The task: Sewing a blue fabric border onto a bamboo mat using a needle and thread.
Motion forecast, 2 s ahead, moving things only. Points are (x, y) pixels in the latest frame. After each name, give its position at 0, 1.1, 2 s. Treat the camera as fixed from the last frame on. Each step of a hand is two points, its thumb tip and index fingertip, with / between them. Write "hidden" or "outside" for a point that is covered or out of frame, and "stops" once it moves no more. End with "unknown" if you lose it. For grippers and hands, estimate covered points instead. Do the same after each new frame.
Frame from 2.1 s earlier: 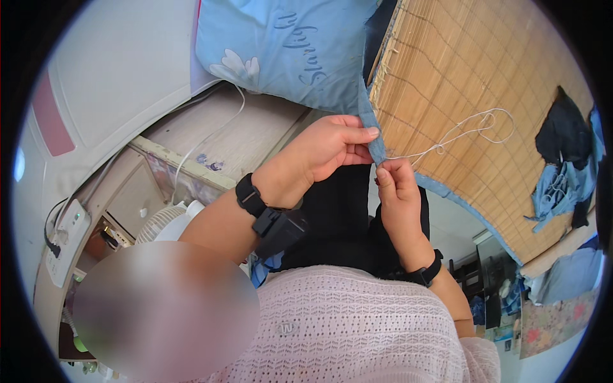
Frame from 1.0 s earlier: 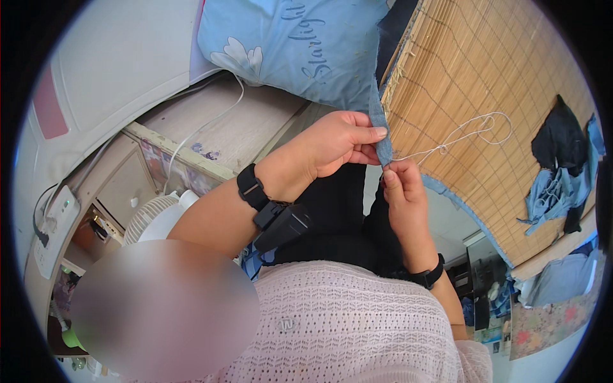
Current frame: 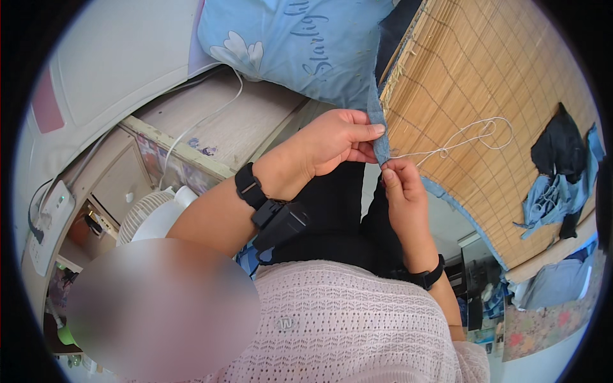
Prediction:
right hand: (384, 172)/(384, 171) (390, 173)/(388, 166) (389, 161)/(399, 160)

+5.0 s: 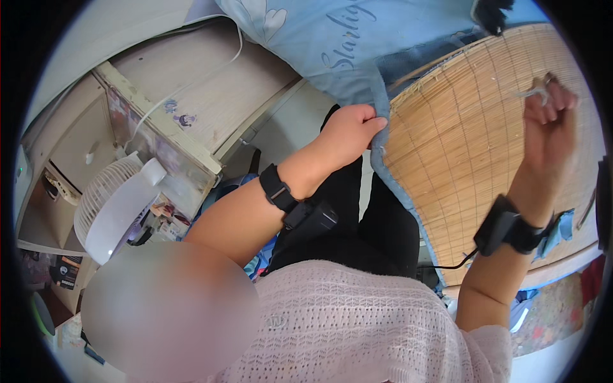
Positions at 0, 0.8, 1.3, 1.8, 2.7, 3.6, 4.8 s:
blue fabric border strip: (379, 144) (371, 142) (371, 143) (371, 142) (369, 139) (373, 140) (366, 126)
sewing needle with white thread: (538, 92) (385, 163) (386, 162) (377, 153) (389, 164) (413, 170) (431, 150)
left hand: (379, 120)/(380, 129) (374, 118)/(378, 125) (376, 118)/(379, 125) (377, 118)/(380, 124) (375, 113)/(379, 119) (379, 112)/(382, 120) (381, 170)/(387, 167)
right hand: (567, 98)/(563, 104) (376, 162)/(386, 155) (390, 169)/(392, 169) (373, 159)/(380, 158) (392, 169)/(392, 168) (404, 181)/(398, 185) (437, 156)/(428, 164)

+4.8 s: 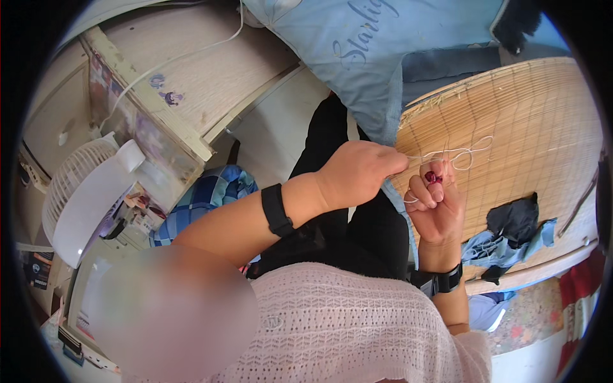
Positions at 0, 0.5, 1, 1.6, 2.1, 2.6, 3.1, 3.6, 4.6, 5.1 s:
bamboo mat: (488, 153) (488, 153) (488, 153) (488, 153) (488, 153) (488, 153) (478, 146) (482, 147) stops
blue fabric border strip: (392, 132) (392, 132) (392, 132) (392, 132) (392, 132) (392, 132) (373, 127) (384, 131) (383, 134) (391, 132)
sewing needle with white thread: (443, 155) (417, 156) (409, 149) (415, 145) (415, 120) (397, 130) (537, 170) (397, 147) (423, 111) (539, 134)
left hand: (388, 170)/(396, 167) (399, 162)/(405, 164) (393, 156)/(397, 162) (385, 155)/(385, 166) (379, 138)/(381, 156) (366, 131)/(373, 147) (366, 109)/(371, 114) (382, 119)/(374, 133) (382, 115)/(376, 129) (382, 119)/(387, 122)
right hand: (450, 162)/(441, 169) (427, 163)/(420, 161) (413, 149)/(408, 140) (410, 148)/(398, 161) (414, 128)/(408, 145) (420, 129)/(404, 136) (535, 180)/(529, 165) (397, 153)/(403, 150) (426, 114)/(418, 125) (550, 132)/(542, 130)

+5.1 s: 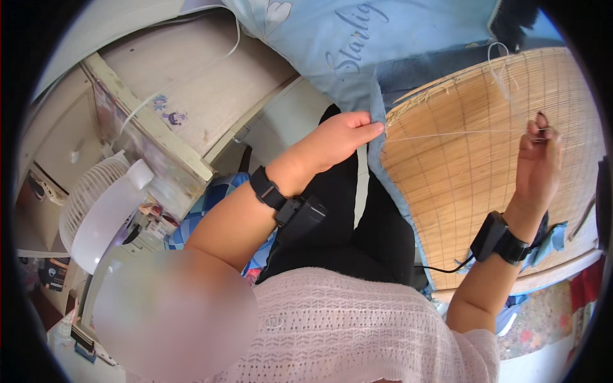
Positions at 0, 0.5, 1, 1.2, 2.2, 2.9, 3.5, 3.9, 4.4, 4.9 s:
bamboo mat: (479, 153) (479, 128) (501, 141) stops
blue fabric border strip: (376, 144) (370, 126) (377, 123) (379, 124) (377, 121) (379, 118) (380, 116) stops
sewing needle with white thread: (538, 131) (468, 138) (399, 93) (397, 85) (412, 91) (421, 98) (424, 105) (415, 97) (412, 95) (411, 92)
left hand: (372, 128)/(379, 130) (370, 108)/(384, 91) (381, 113)/(395, 94) (382, 113)/(394, 107) (373, 97)/(380, 96) (373, 91)/(380, 92) (392, 96)/(394, 98) (387, 87)/(385, 90) (376, 103)/(375, 102) (373, 105)/(370, 95)
right hand: (550, 128)/(542, 127) (479, 146)/(469, 137) (383, 107)/(392, 106) (387, 103)/(395, 106) (396, 98)/(397, 102) (400, 100)/(401, 104) (404, 102)/(403, 105) (400, 93)/(399, 94) stops

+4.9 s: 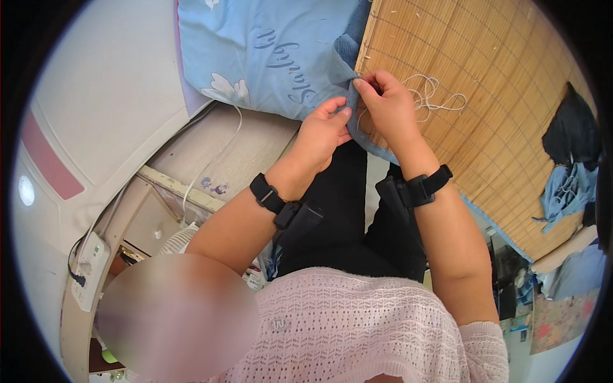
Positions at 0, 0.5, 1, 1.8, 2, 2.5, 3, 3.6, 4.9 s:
bamboo mat: (469, 88) (469, 88) (456, 84) (456, 97) stops
blue fabric border strip: (353, 111) (355, 109) (349, 124) (351, 132) stops
sewing needle with white thread: (371, 77) (371, 75) (460, 115) (359, 156) (358, 157) (363, 154) (361, 142) (360, 152) (357, 148)
left hand: (349, 109)/(350, 101) (356, 110)/(359, 114) (356, 109)/(358, 115) (355, 114)/(357, 120) stops
right hand: (359, 83)/(364, 87) (360, 80)/(367, 85) (476, 120)/(469, 115) (358, 166)/(354, 156) (359, 168)/(353, 155) (364, 163)/(354, 151) (367, 150)/(355, 144) (363, 165)/(352, 150) (353, 156)/(348, 149)

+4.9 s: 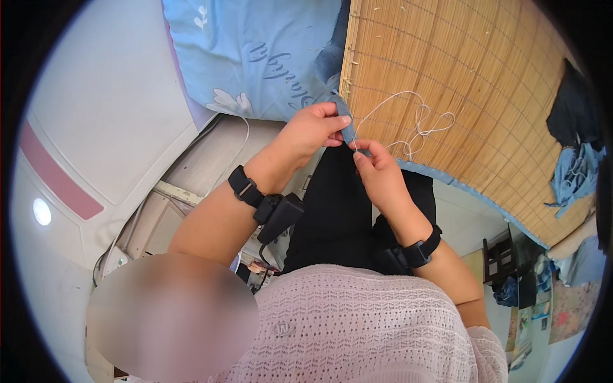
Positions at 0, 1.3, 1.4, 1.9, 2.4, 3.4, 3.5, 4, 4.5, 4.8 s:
bamboo mat: (453, 84) (460, 91) (460, 89) (465, 91) (466, 91) (465, 93) (457, 92) (478, 125) (462, 127) (454, 127)
blue fabric border strip: (349, 131) (359, 145) (361, 146) (366, 150) (363, 147) (362, 147) (357, 147) (383, 166) (366, 173) (358, 165)
sewing needle with white thread: (356, 149) (365, 166) (365, 167) (370, 174) (371, 169) (377, 166) (377, 166) (389, 181) (348, 172) (388, 185)
left hand: (349, 118)/(351, 119) (359, 129)/(363, 128) (360, 129)/(365, 130) (368, 132)/(370, 138) (365, 131)/(364, 130) (362, 126)/(360, 129) (360, 126)/(360, 129) (380, 145)/(376, 146) (366, 141)/(365, 146) (357, 137)/(357, 139)
right hand: (354, 156)/(350, 150) (363, 173)/(366, 170) (363, 173)/(367, 171) (372, 180)/(374, 173) (373, 172)/(370, 174) (403, 173)/(406, 165) (414, 203)/(420, 191) (360, 182)/(360, 152) (339, 172)/(339, 161) (383, 178)/(381, 172)

